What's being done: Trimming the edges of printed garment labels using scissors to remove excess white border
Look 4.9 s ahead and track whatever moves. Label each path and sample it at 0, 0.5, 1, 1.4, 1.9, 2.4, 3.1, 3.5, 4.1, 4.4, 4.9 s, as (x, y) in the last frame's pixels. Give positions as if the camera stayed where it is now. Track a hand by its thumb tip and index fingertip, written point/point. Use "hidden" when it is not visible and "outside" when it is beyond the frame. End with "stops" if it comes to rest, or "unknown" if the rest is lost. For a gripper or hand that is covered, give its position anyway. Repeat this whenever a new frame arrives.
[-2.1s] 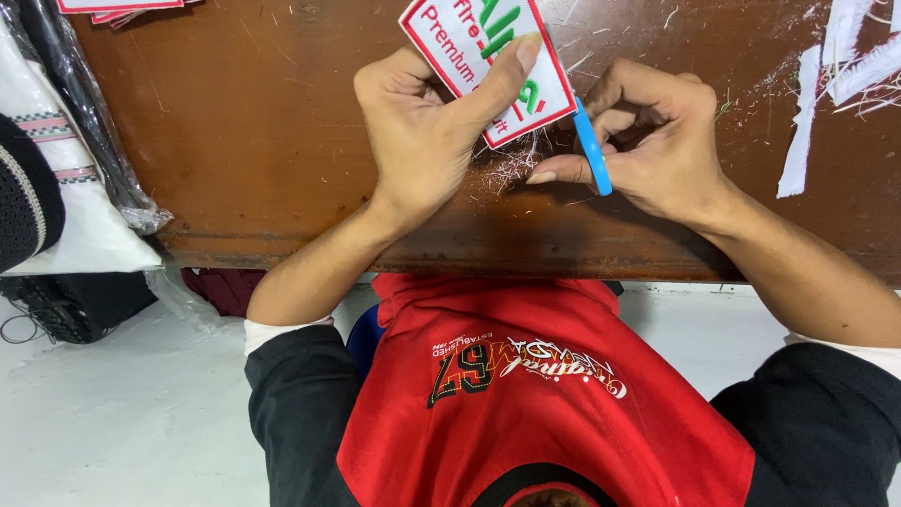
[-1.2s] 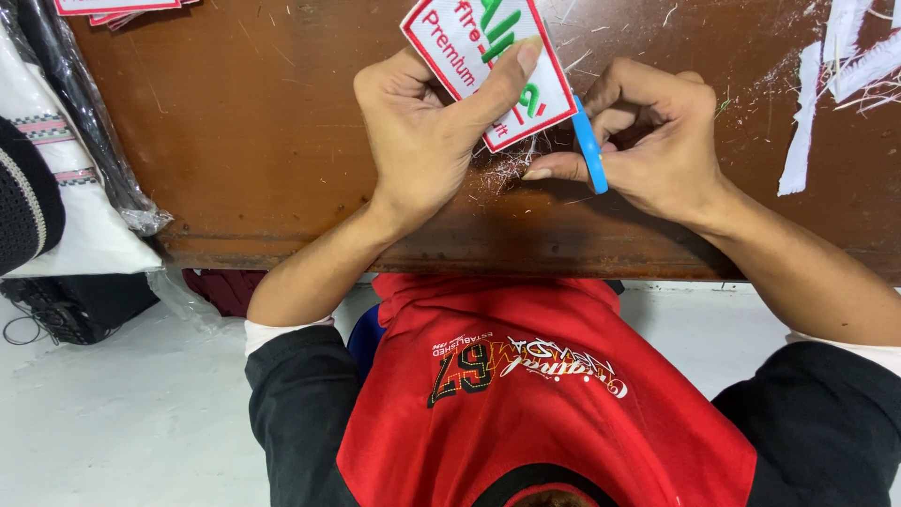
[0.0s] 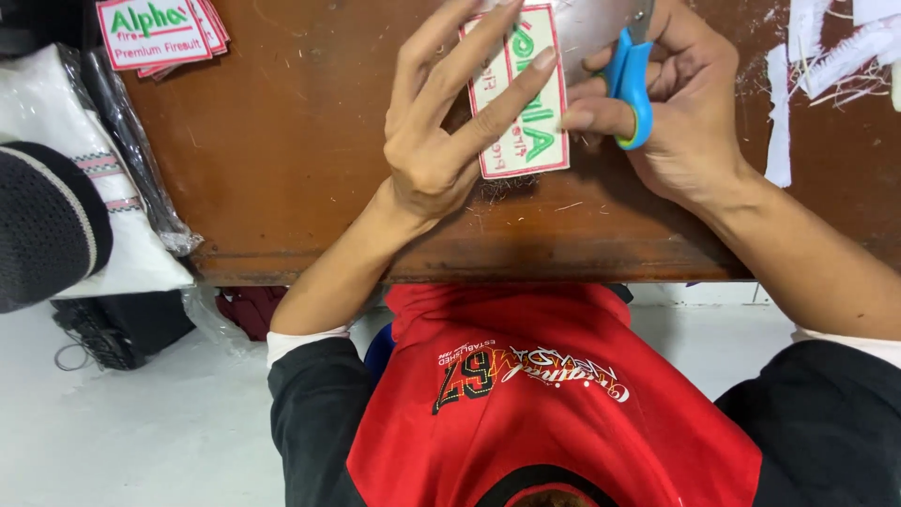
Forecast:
red-bordered Alpha garment label: (517, 93) (492, 82) stops
blue-handled scissors: (635, 54) (585, 64) (581, 124) (576, 137) stops
left hand: (512, 100)/(546, 58) (516, 92)/(508, 86) (507, 79)/(489, 78) (515, 83)/(492, 77) (509, 78)/(489, 70) stops
right hand: (566, 116)/(603, 63) (529, 104)/(592, 59) (550, 185)/(593, 142) (546, 203)/(591, 156) (549, 199)/(590, 150) (544, 194)/(592, 152) stops

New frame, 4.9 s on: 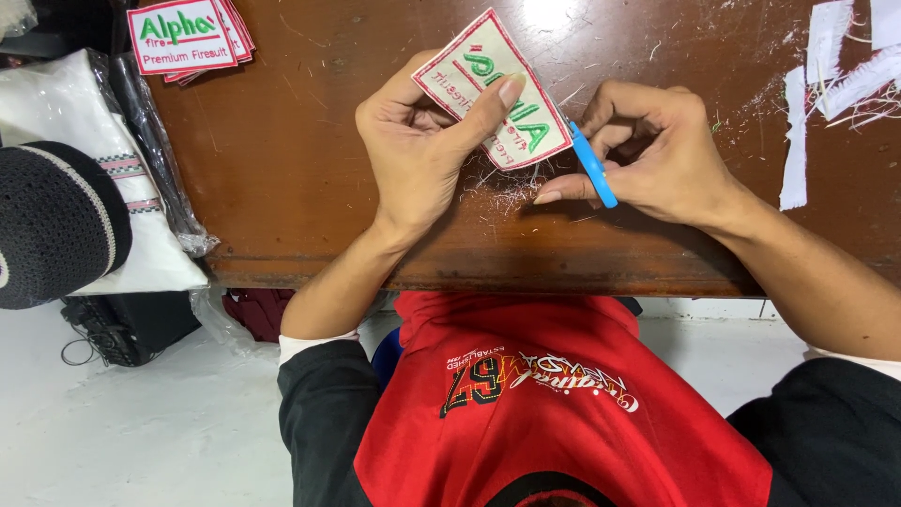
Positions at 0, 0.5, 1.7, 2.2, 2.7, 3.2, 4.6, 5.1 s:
red-bordered Alpha garment label: (491, 92) (496, 93) (503, 98) (504, 97) (505, 97) (506, 99) (498, 90) (525, 88)
blue-handled scissors: (580, 142) (580, 140) (580, 137) (579, 138) (579, 138) (579, 138) (627, 75) (645, 95)
left hand: (514, 87)/(494, 80) (517, 90)/(499, 85) (526, 92)/(504, 98) (527, 93)/(502, 97) (527, 93)/(505, 99) (527, 96)/(501, 108) (525, 99)/(519, 75) (542, 137)/(574, 117)
right hand: (548, 202)/(598, 158) (546, 199)/(600, 155) (545, 194)/(600, 152) (545, 200)/(598, 152) (546, 199)/(597, 153) (545, 200)/(596, 154) (577, 133)/(622, 99) (575, 150)/(629, 100)

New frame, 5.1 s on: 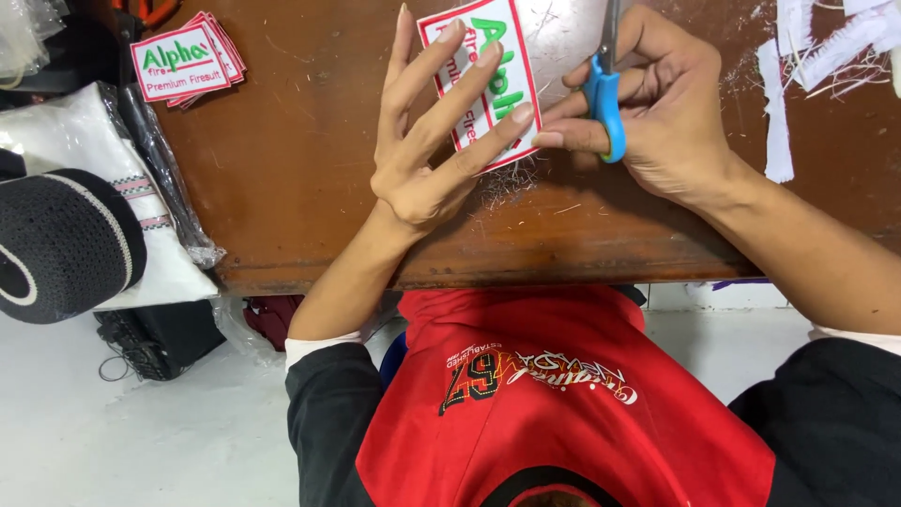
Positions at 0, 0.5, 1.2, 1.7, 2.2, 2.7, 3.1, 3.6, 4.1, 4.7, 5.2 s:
red-bordered Alpha garment label: (481, 85) (482, 73) (433, 70) (428, 74) (429, 75) (433, 70) (488, 92) (488, 63) (408, 48) (408, 50) (415, 54)
blue-handled scissors: (602, 82) (600, 74) (556, 108) (545, 125) (544, 126) (561, 95) (626, 46) (607, 80) (549, 126) stops
left hand: (497, 129)/(525, 107) (505, 100)/(499, 80) (471, 87)/(455, 87) (466, 88)/(454, 88) (466, 88)/(455, 87) (474, 92)/(451, 78) (450, 91)/(500, 63) (533, 117)/(529, 102) (470, 87)/(459, 74) (471, 85)/(443, 60) (480, 90)/(453, 69)
right hand: (541, 141)/(588, 87) (545, 127)/(611, 64) (530, 175)/(564, 124) (524, 189)/(566, 137) (519, 187)/(565, 143) (532, 163)/(581, 112) (565, 113)/(593, 70) (549, 124)/(621, 73) (533, 199)/(568, 144) (530, 195)/(574, 146) (526, 194)/(574, 144)

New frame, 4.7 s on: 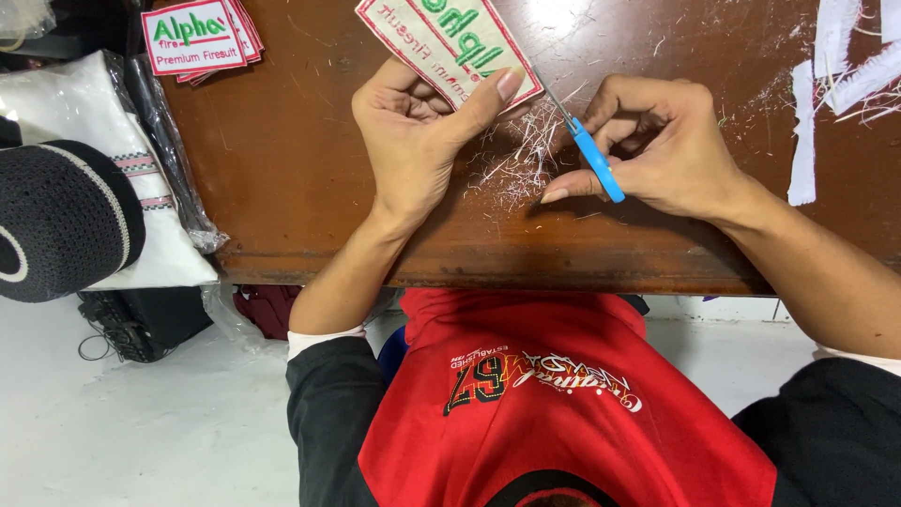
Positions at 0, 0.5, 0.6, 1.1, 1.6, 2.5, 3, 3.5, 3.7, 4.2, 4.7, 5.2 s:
red-bordered Alpha garment label: (450, 41) (457, 46) (458, 45) (467, 48) (472, 52) (479, 55) (483, 57) (506, 113) (518, 127) (526, 139) (547, 145) (520, 141)
blue-handled scissors: (580, 134) (580, 134) (580, 133) (581, 132) (582, 131) (583, 128) (590, 120) (662, 41) (654, 48) (644, 61) (648, 84) (611, 94)
left hand: (512, 83)/(485, 55) (521, 89)/(494, 65) (518, 89)/(494, 68) (525, 92)/(504, 73) (530, 97)/(511, 75) (537, 99)/(522, 83) (538, 103)/(525, 83) (520, 92)/(524, 67) (515, 112)/(540, 86) (540, 116)/(552, 103) (566, 126)/(584, 102) (546, 99)/(545, 78)
right hand: (557, 199)/(606, 153) (554, 198)/(606, 152) (555, 197)/(604, 152) (552, 198)/(599, 152) (549, 192)/(607, 146) (549, 190)/(605, 147) (554, 184)/(599, 141) (590, 78)/(641, 62) (588, 87)/(646, 70) (584, 102)/(639, 77) (583, 139)/(659, 84) (570, 168)/(619, 114)

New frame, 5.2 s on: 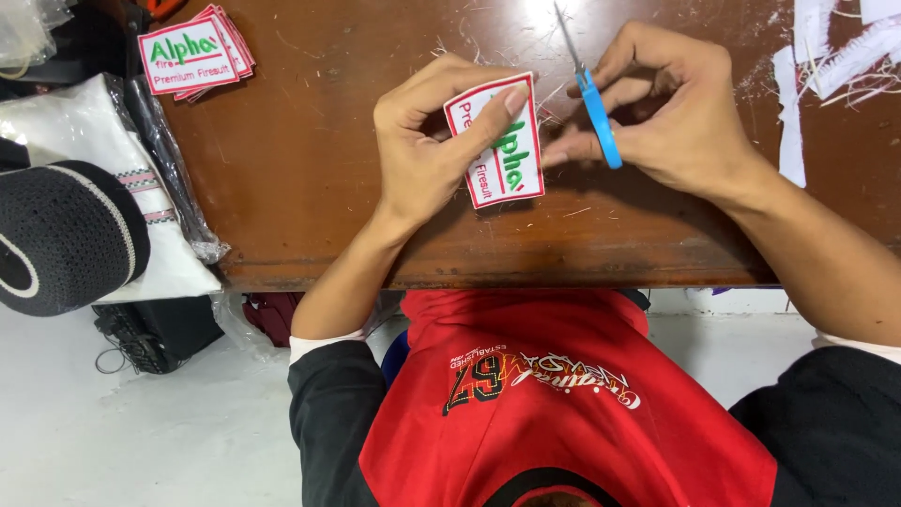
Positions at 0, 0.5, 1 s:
red-bordered Alpha garment label: (498, 139) (470, 137) (470, 144)
left hand: (520, 97)/(519, 77) (491, 87)/(493, 74) (491, 89)/(496, 97)
right hand: (552, 164)/(596, 108) (593, 113)/(603, 82) (619, 91)/(610, 60)

